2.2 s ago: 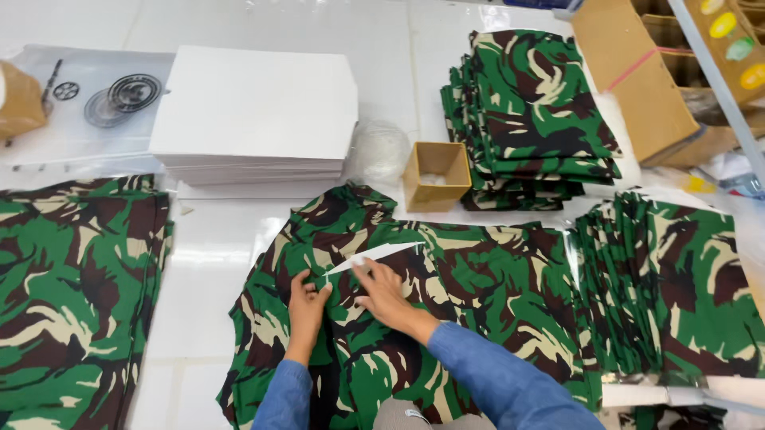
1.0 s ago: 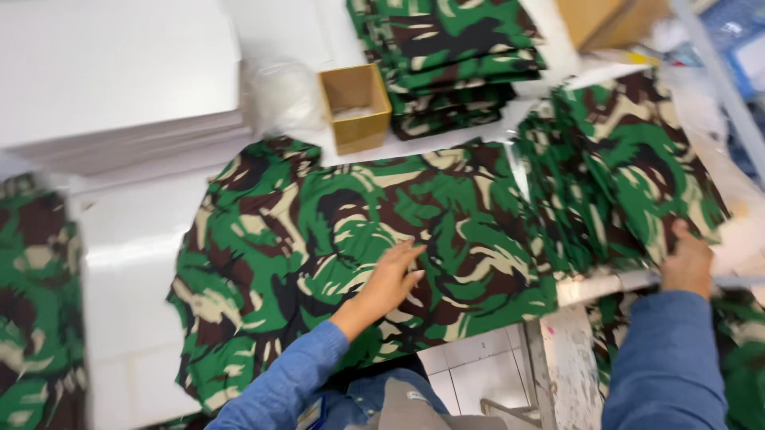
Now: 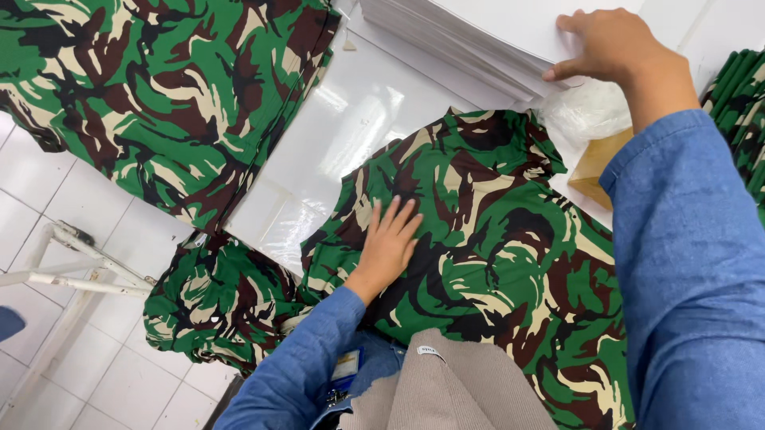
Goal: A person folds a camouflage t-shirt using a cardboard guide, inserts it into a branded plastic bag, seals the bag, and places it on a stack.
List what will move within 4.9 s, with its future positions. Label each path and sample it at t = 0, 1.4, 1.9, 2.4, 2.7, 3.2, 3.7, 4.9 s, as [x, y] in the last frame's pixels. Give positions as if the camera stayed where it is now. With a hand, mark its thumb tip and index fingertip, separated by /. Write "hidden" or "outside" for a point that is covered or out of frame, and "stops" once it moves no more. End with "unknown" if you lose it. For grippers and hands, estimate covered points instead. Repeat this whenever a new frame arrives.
camouflage t-shirt: [490, 263] [490, 263] [490, 263] [525, 305] [516, 304] [519, 304] [509, 281] [488, 322]
white cardboard sheet: [538, 18] [524, 326] [543, 340] [432, 244] [439, 235] [441, 233] [421, 244] [404, 199]
left hand: [419, 247]/[425, 222] [420, 328]/[424, 311] [380, 268]/[375, 234] [312, 278]/[300, 277] [301, 274]/[298, 275] [298, 278]/[300, 282] [301, 297]/[295, 293] [395, 286]/[396, 252]
right hand: [546, 85]/[562, 32] [570, 314]/[688, 247] [592, 393]/[606, 401] [486, 294]/[507, 294] [492, 297]/[513, 298] [491, 295]/[511, 297] [477, 300]/[513, 286] [443, 247]/[434, 221]

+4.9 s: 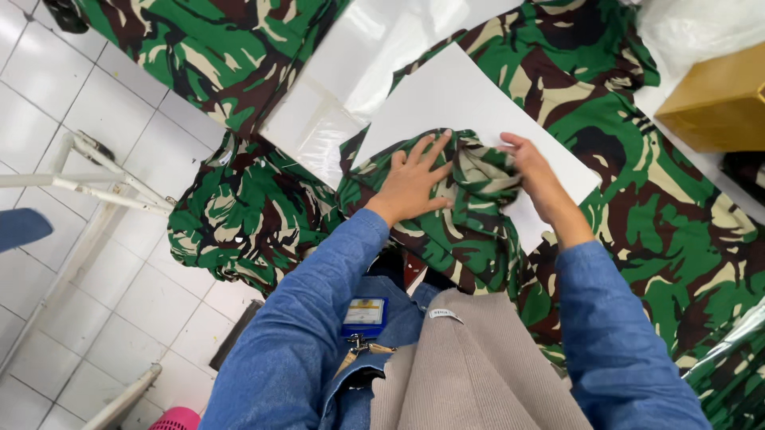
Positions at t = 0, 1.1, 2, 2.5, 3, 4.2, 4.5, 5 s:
camouflage t-shirt: [538, 257] [521, 261] [593, 258] [641, 257] [602, 171] [569, 182] [577, 204] [602, 199]
left hand: [451, 205]/[457, 168] [364, 230]/[369, 211] [476, 152]/[468, 149] [479, 153]/[468, 125] [476, 151]/[469, 109] [426, 147]/[417, 130] [427, 139]/[420, 139] [418, 128]/[412, 128]
right hand: [520, 160]/[505, 135] [486, 169]/[487, 150] [665, 378]/[656, 381] [622, 279]/[643, 272] [533, 92]/[551, 84] [449, 163]/[464, 145] [438, 152]/[446, 146] [417, 159]/[413, 154]

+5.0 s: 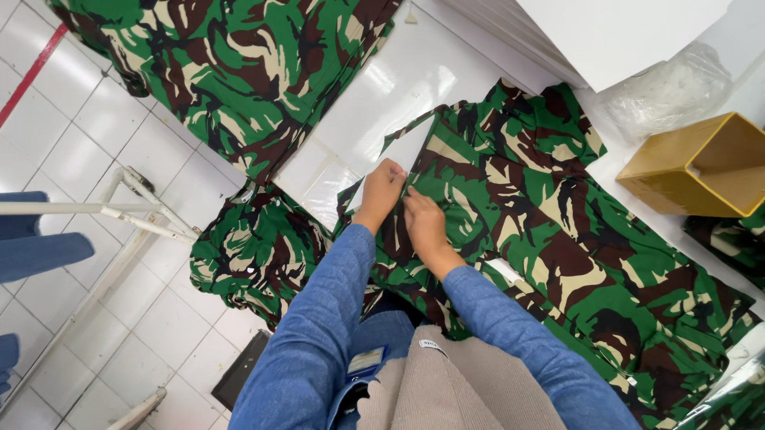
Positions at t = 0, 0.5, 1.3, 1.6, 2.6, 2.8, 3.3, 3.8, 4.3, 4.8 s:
camouflage t-shirt: [532, 251] [522, 244] [516, 241] [517, 246] [478, 253] [473, 256] [471, 246] [480, 245] [505, 232] [522, 256]
clear plastic clip: hidden hidden hidden hidden [427, 176] [415, 179] [409, 175] [422, 179] hidden hidden
left hand: [407, 182]/[402, 181] [402, 189]/[413, 192] [414, 188]/[407, 178] [411, 190]/[397, 178] [409, 188]/[397, 172] [406, 189]/[395, 174] [405, 191]/[395, 175] [407, 190]/[393, 174] [405, 192]/[391, 175] [416, 194]/[402, 175]
right hand: [405, 208]/[401, 204] [734, 163]/[721, 150] [680, 159]/[674, 141] [633, 165]/[630, 164] [437, 179]/[433, 175] [419, 194]/[409, 179] [409, 179]/[410, 176] [420, 178]/[416, 178] [416, 178]/[405, 178] [421, 183]/[423, 187]

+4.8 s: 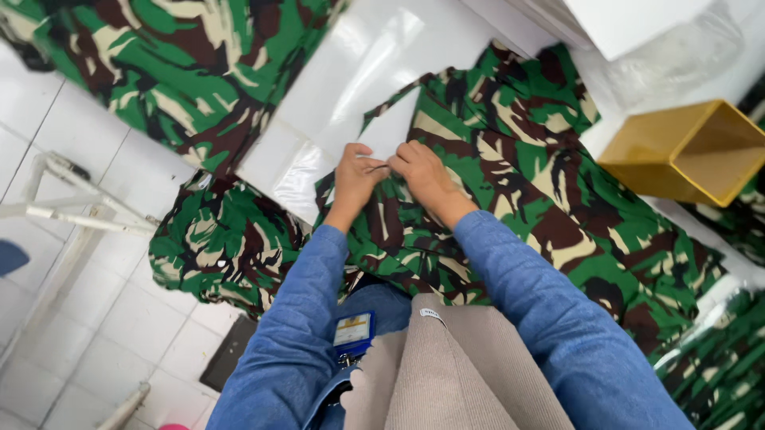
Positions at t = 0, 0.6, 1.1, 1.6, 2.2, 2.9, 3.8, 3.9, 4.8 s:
camouflage t-shirt: [508, 233] [512, 259] [514, 267] [518, 264] [436, 205] [492, 249] [494, 229] [498, 233] [491, 254]
white cardboard sheet: [390, 129] [390, 129] [390, 129] [390, 129] [332, 152] [510, 153] [488, 147] stops
left hand: [389, 178]/[371, 159] [479, 229]/[496, 227] [503, 275]/[514, 251] [504, 264]/[511, 245] [388, 240]/[359, 229] [457, 172]/[447, 163] [552, 199]/[555, 163] [557, 198]/[557, 160] [564, 180]/[567, 168]
right hand: [393, 167]/[395, 170] [644, 332]/[639, 311] [623, 325]/[646, 315] [650, 349]/[661, 315] [459, 160]/[483, 135] [572, 197]/[579, 192] [632, 22]/[621, 18] [636, 31]/[625, 28] [560, 192]/[572, 192]

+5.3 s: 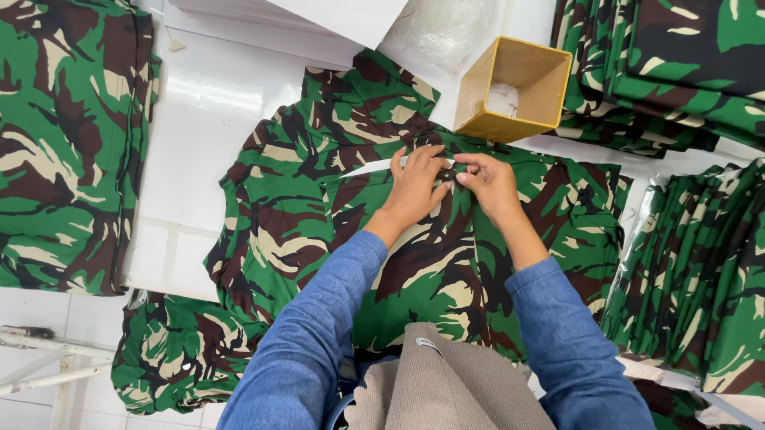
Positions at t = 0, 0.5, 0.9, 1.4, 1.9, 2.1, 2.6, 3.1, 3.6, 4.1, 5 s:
camouflage t-shirt: [412, 263] [414, 261] [410, 256] [413, 254] [412, 250] [405, 252] [399, 258] [398, 256] [392, 251] [396, 241] [381, 250]
white cardboard sheet: [373, 167] [373, 171] [373, 169] [368, 170] [365, 168] [347, 173] [367, 176] [362, 174] [377, 167] [373, 163] [343, 179]
left hand: [449, 189]/[447, 175] [447, 179]/[443, 166] [448, 174]/[447, 169] [450, 175]/[446, 170] [449, 172]/[444, 168] [420, 172]/[411, 146] [348, 209]/[340, 199] [337, 195]/[329, 199] [330, 190]/[331, 186] [332, 186]/[331, 187] [332, 193]/[333, 184]
right hand: [457, 182]/[457, 163] [457, 176]/[469, 167] [465, 167]/[466, 165] [452, 163]/[450, 164] [453, 173]/[447, 166] [447, 171]/[437, 155] [408, 180]/[414, 181] [405, 171]/[422, 175] [444, 26]/[434, 20] [449, 35]/[427, 34] [332, 168]/[329, 168]

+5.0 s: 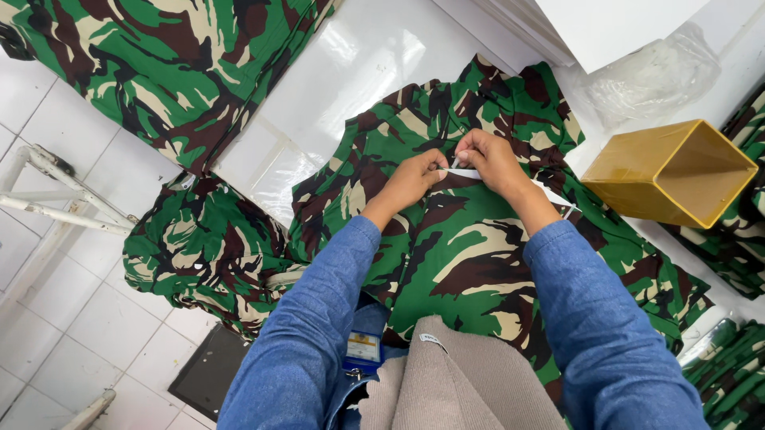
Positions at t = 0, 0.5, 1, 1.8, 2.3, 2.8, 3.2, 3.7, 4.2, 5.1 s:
camouflage t-shirt: [472, 257] [473, 259] [471, 258] [530, 295] outside outside hidden hidden hidden hidden
white cardboard sheet: [472, 174] [534, 191] [538, 193] [571, 202] outside hidden hidden hidden hidden hidden
white cardboard sheet: [610, 26] [610, 26] [610, 26] [610, 26] [610, 26] [610, 26] outside [508, 22] [510, 334] [434, 220]
clear plastic clip: [455, 162] [447, 171] [445, 176] hidden hidden hidden hidden hidden hidden hidden
camouflage t-shirt: [353, 191] [353, 191] [353, 191] [353, 191] [353, 191] [353, 191] [353, 191] [353, 191] [353, 191] [539, 274]
left hand: [448, 181]/[451, 173] [447, 184]/[448, 176] [446, 183]/[449, 175] [473, 272]/[474, 267] outside [475, 268]/[483, 242] [390, 228]/[394, 200] [455, 164]/[449, 123] [421, 285]/[431, 265] [306, 251]/[312, 250]
right hand: [460, 158]/[458, 157] [448, 176]/[448, 173] [450, 179]/[449, 173] [541, 378]/[536, 363] outside unknown

